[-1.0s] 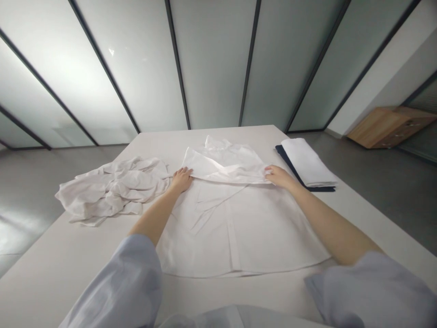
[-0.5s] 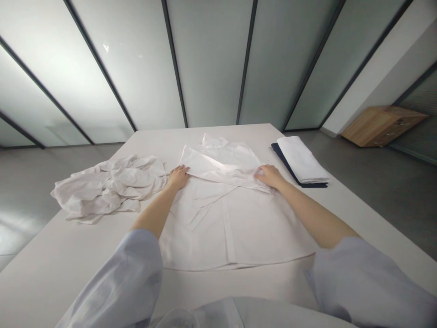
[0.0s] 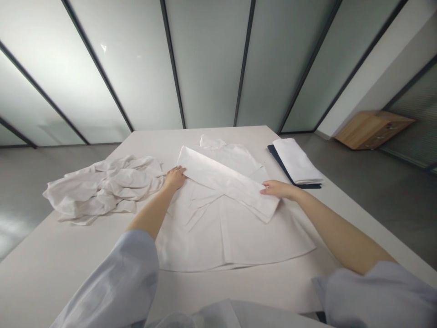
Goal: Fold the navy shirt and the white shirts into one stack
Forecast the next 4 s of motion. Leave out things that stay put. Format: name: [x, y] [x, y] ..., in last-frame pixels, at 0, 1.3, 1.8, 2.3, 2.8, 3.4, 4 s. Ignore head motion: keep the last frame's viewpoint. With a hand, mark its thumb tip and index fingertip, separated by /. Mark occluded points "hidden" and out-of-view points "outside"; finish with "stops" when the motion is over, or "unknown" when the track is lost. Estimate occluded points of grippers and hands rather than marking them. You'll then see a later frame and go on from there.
white button-up shirt: [224, 199] [219, 203] [220, 208] [220, 210] [218, 209] [220, 220] [220, 221]
left hand: [182, 175]/[186, 169] [174, 178]/[180, 173] [184, 160]/[184, 157] [183, 162]/[180, 158] [193, 163]/[186, 158] [196, 174]/[192, 166] [197, 180]/[191, 172]
right hand: [258, 193]/[258, 192] [253, 189]/[251, 181] [242, 177]/[239, 172] [243, 179]/[240, 174] [233, 174]/[235, 167] [241, 182]/[243, 179] [233, 176]/[236, 168]

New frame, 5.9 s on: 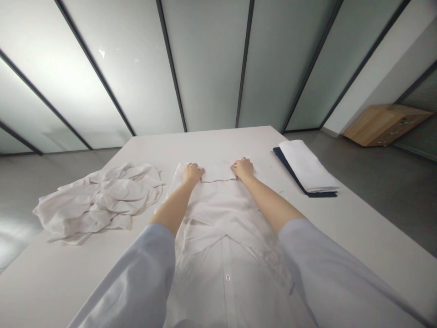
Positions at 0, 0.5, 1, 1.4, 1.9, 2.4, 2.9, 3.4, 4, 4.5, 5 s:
white button-up shirt: [225, 235] [224, 234] [224, 234] [222, 222] [220, 205] [221, 190] [220, 186] [219, 186] [220, 187] [221, 188] [221, 184]
left hand: [202, 170]/[198, 168] [203, 174]/[193, 167] [213, 191]/[202, 185] [208, 180]/[198, 173] [209, 184]/[201, 174] [210, 185]/[202, 175] [204, 190]/[201, 184] [200, 199]/[198, 192] [199, 203]/[197, 193] [202, 203]/[200, 203] [205, 206]/[203, 197]
right hand: [233, 166]/[234, 165] [230, 168]/[236, 163] [237, 166]/[236, 163] [227, 181]/[228, 178] [226, 180]/[230, 171] [229, 176]/[231, 169] [229, 187]/[232, 178] [236, 192]/[236, 183] [242, 196]/[237, 188] [239, 200]/[238, 199] [235, 202]/[234, 194]

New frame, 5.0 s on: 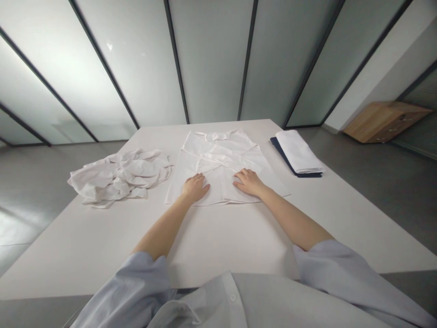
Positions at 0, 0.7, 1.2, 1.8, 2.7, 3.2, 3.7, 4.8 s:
left hand: [208, 185]/[206, 179] [216, 191]/[215, 181] [227, 204]/[225, 198] [222, 195]/[223, 196] [180, 196]/[190, 191] [166, 188]/[167, 190] [176, 152]/[179, 153] [173, 151]/[175, 153]
right hand: [234, 182]/[234, 177] [234, 182]/[233, 176] [233, 182]/[233, 183] [226, 199]/[231, 194] [270, 191]/[257, 186] [283, 180]/[279, 184] [260, 143]/[257, 147] [262, 144]/[261, 145]

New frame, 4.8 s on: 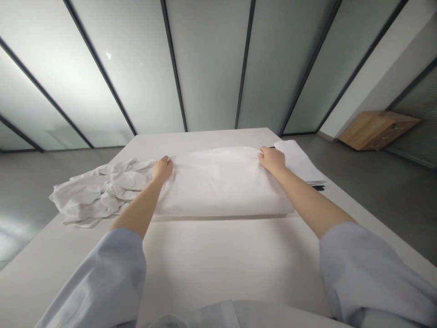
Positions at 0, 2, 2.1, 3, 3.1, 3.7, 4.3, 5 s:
white button-up shirt: [218, 182] [217, 167] [217, 167] [216, 170] [217, 169] [215, 172] stops
left hand: [169, 162]/[171, 164] [215, 175]/[211, 174] [213, 176]/[208, 174] [216, 180]/[211, 176] [216, 181]/[208, 176] [189, 182]/[179, 176] [187, 185]/[178, 179] [190, 188]/[186, 184]
right hand: [261, 155]/[260, 156] [218, 173]/[220, 173] [219, 174]/[221, 173] [218, 178]/[220, 174] [218, 178]/[221, 173] [241, 175]/[246, 170] [252, 177]/[253, 175] [225, 193]/[222, 190]

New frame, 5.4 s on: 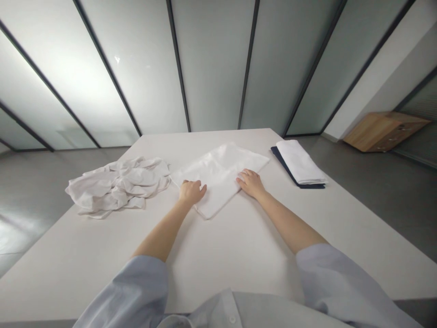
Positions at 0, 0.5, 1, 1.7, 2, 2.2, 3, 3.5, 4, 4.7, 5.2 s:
white button-up shirt: [218, 175] [219, 175] [221, 181] [221, 184] [221, 191] [220, 191] [221, 193] [219, 196] [219, 196] [219, 196] [219, 190]
left hand: [206, 187]/[199, 189] [212, 194]/[208, 185] [218, 196]/[216, 193] [202, 190]/[200, 181] [199, 183]/[191, 179] [202, 186]/[194, 181] [200, 178]/[189, 170] [191, 174]/[184, 167] [194, 178]/[197, 174] [200, 185]/[199, 175] [199, 173]/[198, 169]
right hand: [236, 180]/[236, 175] [233, 183]/[233, 178] [242, 178]/[248, 176] [242, 179]/[242, 175] [245, 177]/[247, 176] [243, 179]/[246, 178] [245, 176]/[244, 171] [244, 177]/[239, 169] [243, 180]/[237, 173] [244, 184]/[237, 172] [245, 172]/[238, 165]

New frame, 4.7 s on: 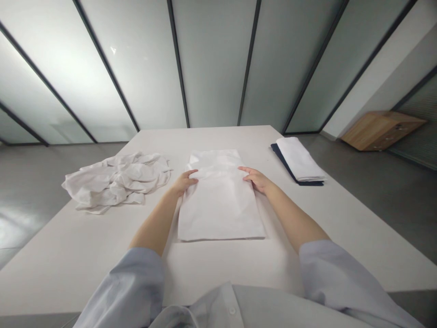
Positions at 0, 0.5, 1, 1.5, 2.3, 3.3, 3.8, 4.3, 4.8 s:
white button-up shirt: [218, 192] [218, 186] [218, 144] [219, 166] [217, 167] [216, 167] [214, 167] [216, 170] [216, 171]
left hand: [200, 181]/[198, 171] [199, 169]/[197, 165] [195, 129]/[195, 124] [194, 181]/[197, 175] [191, 184]/[194, 174] [191, 183]/[194, 175] [190, 175]/[189, 176] [191, 181]/[194, 173] [192, 182]/[194, 177]
right hand: [244, 181]/[237, 168] [244, 168]/[238, 162] [249, 125]/[245, 123] [245, 179]/[238, 175] [242, 183]/[235, 175] [238, 186]/[232, 173] [238, 181]/[233, 172] [239, 183]/[235, 175] [241, 181]/[235, 176]

